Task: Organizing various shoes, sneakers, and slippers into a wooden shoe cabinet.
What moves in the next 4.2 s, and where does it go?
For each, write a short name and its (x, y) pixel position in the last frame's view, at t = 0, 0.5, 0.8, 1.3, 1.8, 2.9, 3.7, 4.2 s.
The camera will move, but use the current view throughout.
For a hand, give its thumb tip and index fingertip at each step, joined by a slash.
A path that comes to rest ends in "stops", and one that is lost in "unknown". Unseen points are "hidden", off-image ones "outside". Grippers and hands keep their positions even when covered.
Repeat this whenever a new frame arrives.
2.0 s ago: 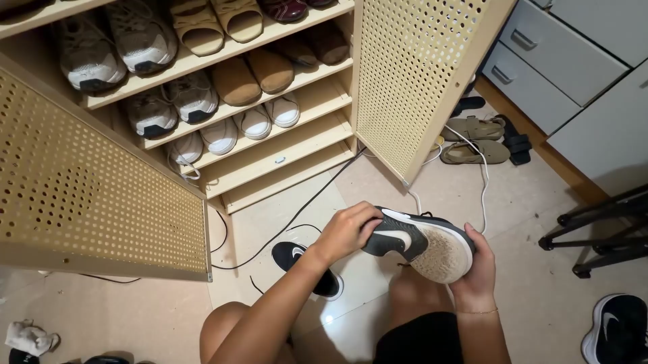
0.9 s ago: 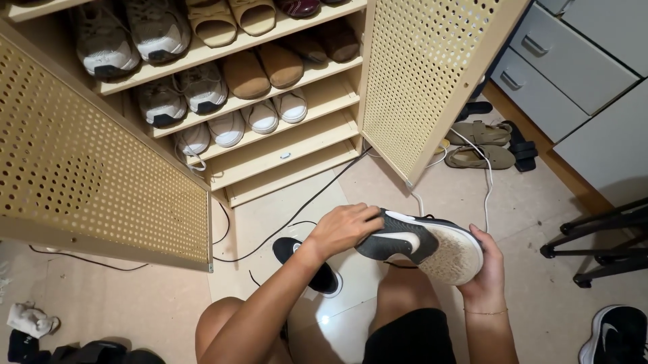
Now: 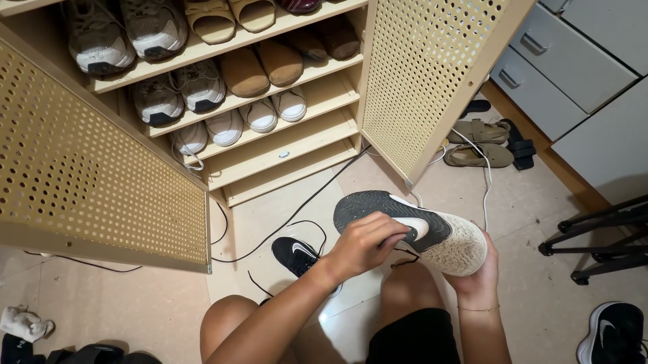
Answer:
black sneaker with white swoosh: (413, 229) (412, 227) (414, 229) (411, 228) (421, 230) (432, 230) stops
left hand: (401, 236)/(404, 229) (399, 242)/(413, 234) (395, 245)/(413, 236) (396, 238)/(398, 234) (328, 179)/(331, 174) (349, 225)/(366, 216) (360, 225)/(365, 219) (367, 215)/(367, 208)
right hand: (477, 226)/(454, 217) (476, 226)/(453, 217) (475, 224)/(449, 218) (472, 223)/(447, 216) (481, 229)/(459, 217) (500, 231)/(487, 223) (504, 238)/(489, 226) (499, 238)/(472, 228)

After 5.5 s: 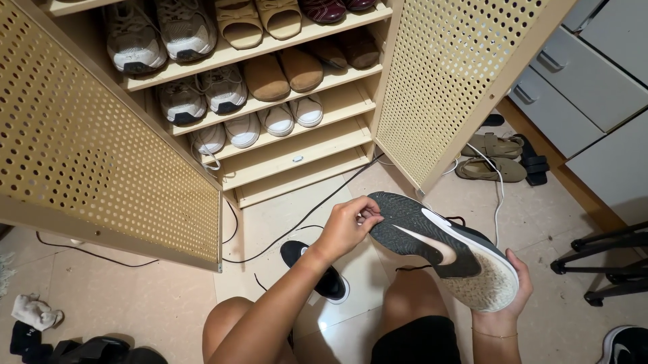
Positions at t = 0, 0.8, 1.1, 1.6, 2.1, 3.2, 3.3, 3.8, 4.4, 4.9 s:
black sneaker with white swoosh: (446, 248) (448, 248) (449, 246) (450, 248) (452, 247) (456, 246) (459, 245) (458, 243) (455, 245) (454, 248)
left hand: (381, 218)/(375, 212) (382, 225)/(383, 216) (382, 223)/(385, 215) (385, 223)/(386, 214) (384, 221)/(386, 209) (379, 225)/(390, 217) (378, 227)/(392, 219) (388, 222)/(392, 213) (385, 220)/(390, 212) (386, 221)/(386, 217)
right hand: (513, 255)/(487, 244) (515, 250)/(498, 244) (516, 251)/(499, 243) (517, 251)/(499, 244) (522, 255)/(501, 244) (528, 262)/(505, 242) (529, 259)/(504, 239) (535, 257)/(512, 244) (529, 259)/(506, 245) (528, 262)/(507, 251)

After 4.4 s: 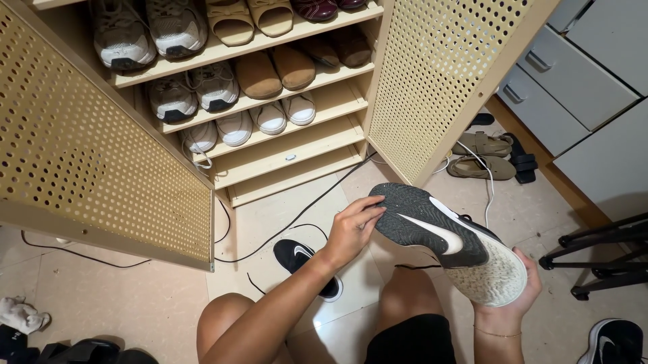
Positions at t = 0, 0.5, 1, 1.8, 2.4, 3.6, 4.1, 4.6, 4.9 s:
left hand: (380, 217)/(385, 209) (381, 218)/(381, 214) (368, 199)/(373, 190) (372, 205)/(372, 196) (353, 182)/(355, 185) (390, 218)/(391, 211) (391, 220)/(390, 213) (390, 225)/(398, 211) (379, 208)/(366, 209)
right hand: (522, 254)/(499, 240) (520, 257)/(500, 246) (526, 260)/(515, 254) (519, 254)/(497, 248) (521, 254)/(494, 245) (521, 257)/(492, 240) (518, 255)/(489, 239) (525, 255)/(497, 242) (522, 240)/(491, 232)

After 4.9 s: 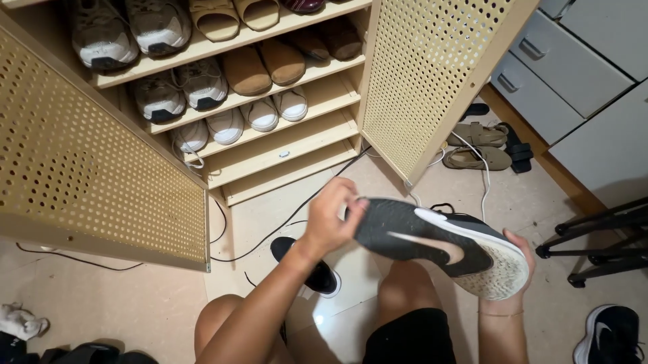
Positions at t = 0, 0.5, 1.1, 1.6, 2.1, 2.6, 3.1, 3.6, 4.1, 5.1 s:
black sneaker with white swoosh: (441, 245) (386, 252) (311, 256) (278, 230) (262, 219) (257, 219) (258, 215) (280, 218) (280, 213) (277, 225)
left hand: (366, 205)/(353, 206) (366, 216)/(362, 214) (268, 196)/(297, 195) (215, 211)/(227, 190) (210, 209)/(215, 191) (194, 206)/(200, 185) (183, 207)/(198, 180) (213, 201)/(224, 183) (211, 200)/(222, 179) (216, 189)/(247, 168)
right hand: (511, 232)/(480, 225) (390, 212)/(378, 224) (333, 174)/(319, 180) (317, 254)/(315, 244) (294, 271)/(295, 251) (291, 270)/(291, 251) (297, 263)/(300, 243) (365, 227)/(364, 229) (364, 233)/(362, 226) (291, 251)/(282, 243)

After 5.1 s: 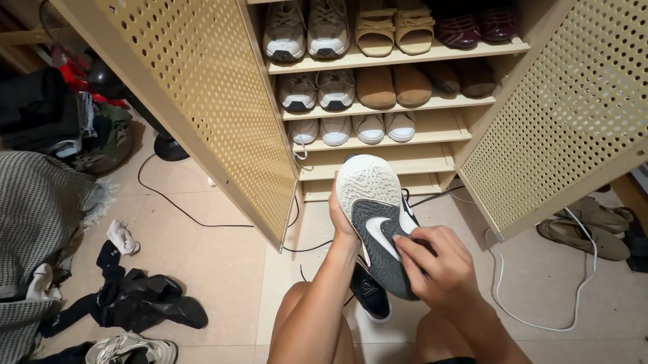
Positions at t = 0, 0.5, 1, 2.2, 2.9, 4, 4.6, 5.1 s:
black sneaker with white swoosh: (379, 224) (387, 231) (393, 234) (398, 247) (397, 236) (395, 239) (399, 259) (398, 261)
left hand: (336, 174)/(369, 164) (346, 174)/(376, 172) (353, 174)/(380, 177) (368, 180)/(389, 189) (354, 177)/(382, 182) (356, 179)/(381, 185) (375, 187)/(403, 184) (379, 186)/(407, 186)
right hand: (402, 249)/(400, 238) (402, 251)/(393, 237) (408, 244)/(406, 234) (413, 248)/(408, 236) (410, 240)/(413, 229) (408, 245)/(412, 232) (422, 247)/(416, 239) (429, 257)/(411, 244)

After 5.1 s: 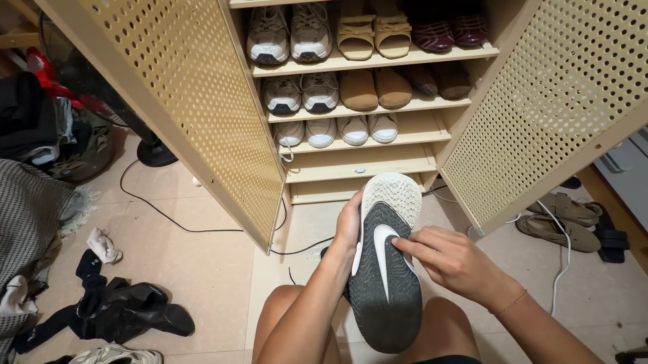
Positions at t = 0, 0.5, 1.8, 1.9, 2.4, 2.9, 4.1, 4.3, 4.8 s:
black sneaker with white swoosh: (387, 260) (384, 262) (383, 259) (385, 260) (387, 261) (394, 247) (444, 267) (441, 301) (467, 303)
black sneaker with white swoosh: (345, 287) (345, 287) (345, 287) (345, 287) (345, 287) (345, 287) (345, 287) (351, 284) (376, 220)
left hand: (366, 186)/(393, 186) (368, 189)/(393, 193) (367, 189)/(390, 195) (367, 189)/(389, 195) (369, 188)/(394, 192) (369, 187)/(381, 211) (378, 287)/(371, 287) (355, 327)/(356, 323) (344, 200)/(348, 201)
right hand: (416, 254)/(398, 242) (409, 255)/(410, 243) (408, 257)/(411, 247) (408, 257)/(411, 244) (417, 253)/(404, 243) (426, 241)/(430, 238) (447, 270)/(455, 264) (451, 296)/(460, 291) (487, 302)/(489, 303)

